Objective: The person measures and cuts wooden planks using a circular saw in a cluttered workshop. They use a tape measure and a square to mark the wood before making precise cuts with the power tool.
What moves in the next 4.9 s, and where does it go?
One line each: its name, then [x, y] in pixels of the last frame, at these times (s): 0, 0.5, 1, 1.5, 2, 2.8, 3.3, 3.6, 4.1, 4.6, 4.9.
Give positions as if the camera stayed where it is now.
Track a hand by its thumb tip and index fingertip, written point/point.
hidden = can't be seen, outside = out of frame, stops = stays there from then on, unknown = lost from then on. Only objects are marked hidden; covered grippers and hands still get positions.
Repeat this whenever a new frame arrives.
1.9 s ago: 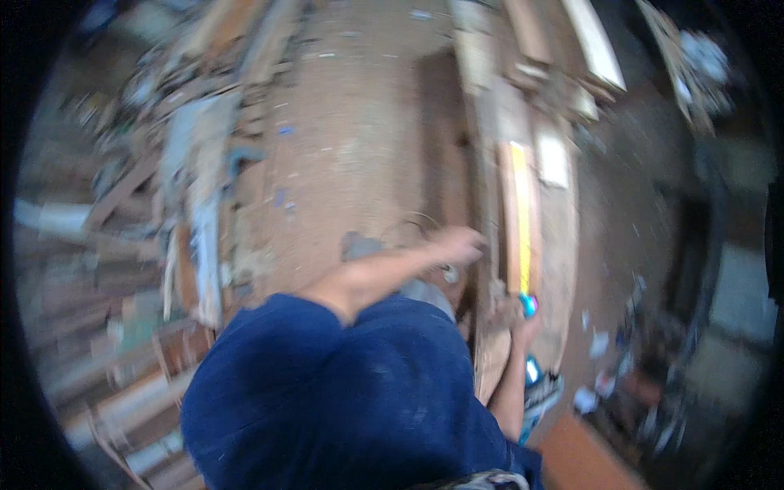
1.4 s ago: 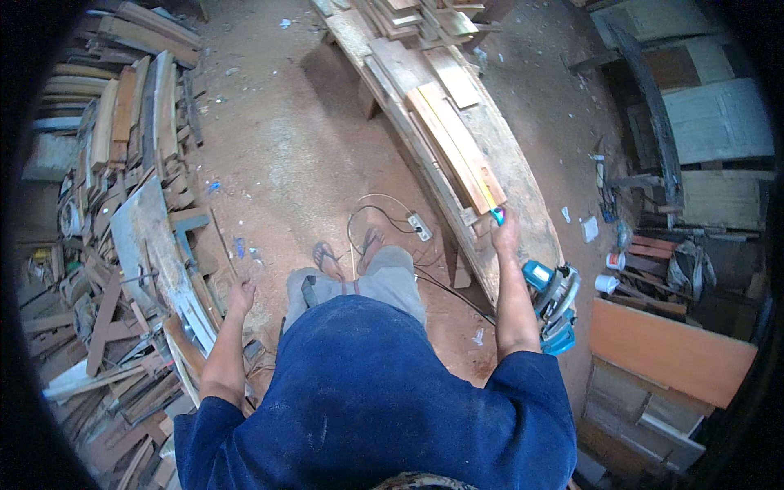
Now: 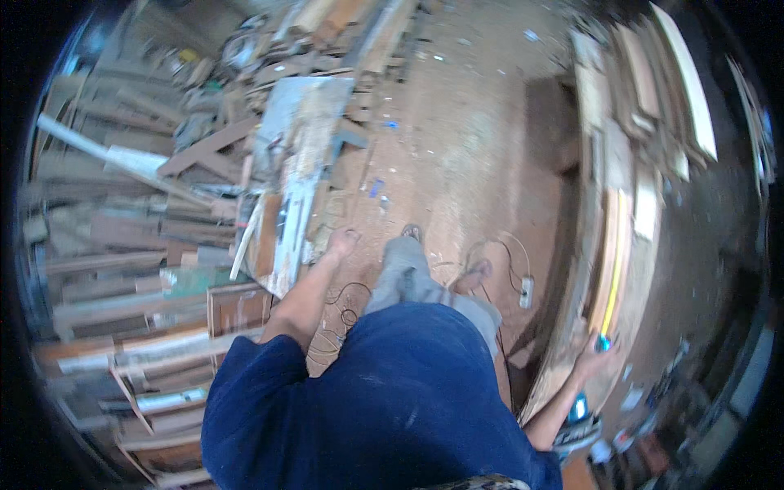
steel try square with red label: hidden [266, 172] [278, 172] [300, 172] [560, 259] [539, 320] [558, 299] [585, 300] [608, 303] stops
left hand: [361, 235]/[356, 232] [284, 190]/[276, 193] [240, 184]/[237, 190] [285, 151]/[281, 154] [584, 202]/[569, 201] [604, 289]/[610, 293] [594, 294]/[606, 305] [589, 294]/[603, 305] [580, 291]/[602, 305] [576, 285]/[599, 306] [577, 284]/[601, 304]
right hand: [596, 332]/[619, 338] [529, 317]/[551, 309] [486, 277]/[505, 268] [433, 267]/[456, 241] [540, 312]/[560, 302] [501, 325]/[500, 320] [527, 298]/[524, 292] [556, 295]/[553, 290] [578, 297]/[577, 293] [601, 339]/[592, 354] [590, 323]/[582, 330]

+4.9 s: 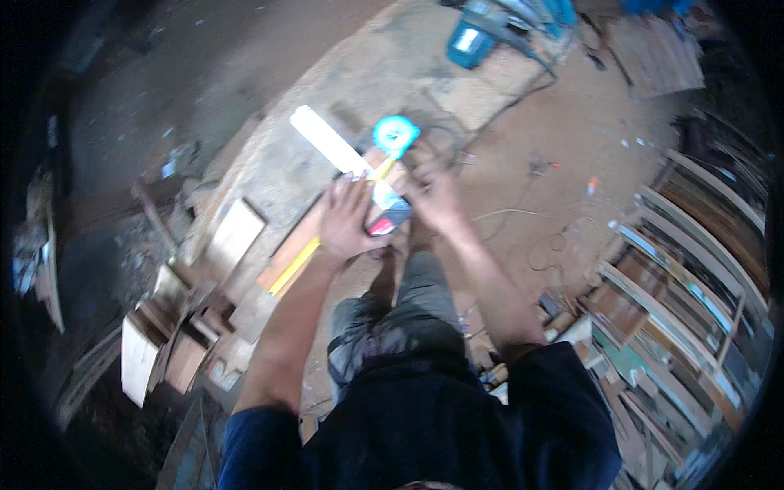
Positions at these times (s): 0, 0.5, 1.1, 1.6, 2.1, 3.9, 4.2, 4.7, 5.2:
teal and pink tape measure: [394, 135] [394, 135] [394, 135] [394, 135] [394, 134] [407, 162] stops
black pencil: hidden hidden hidden hidden hidden hidden [442, 182] [393, 175] [379, 149]
right hand: [400, 184]/[413, 172] [394, 208]/[390, 206] [399, 207]/[395, 205] [396, 209]/[394, 207] [411, 133]/[402, 103] unknown

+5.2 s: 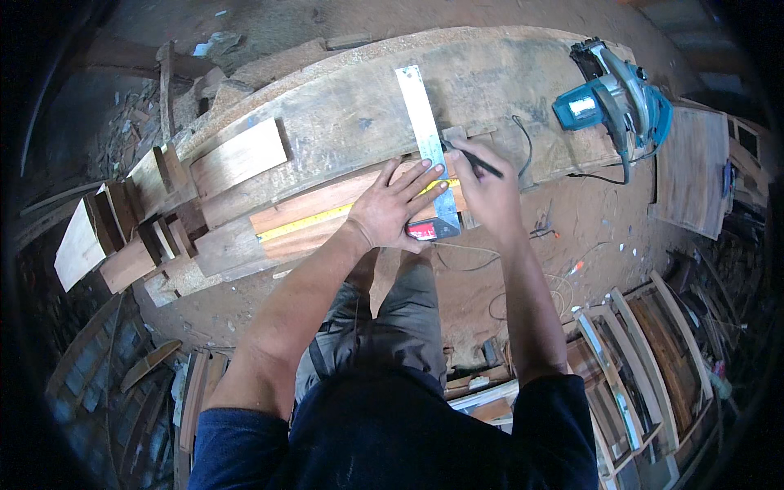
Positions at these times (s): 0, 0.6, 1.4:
black pencil: [473, 159] [479, 218] [538, 220]
right hand: [463, 159]/[459, 147] [467, 210]/[466, 198] [525, 211]/[514, 208]

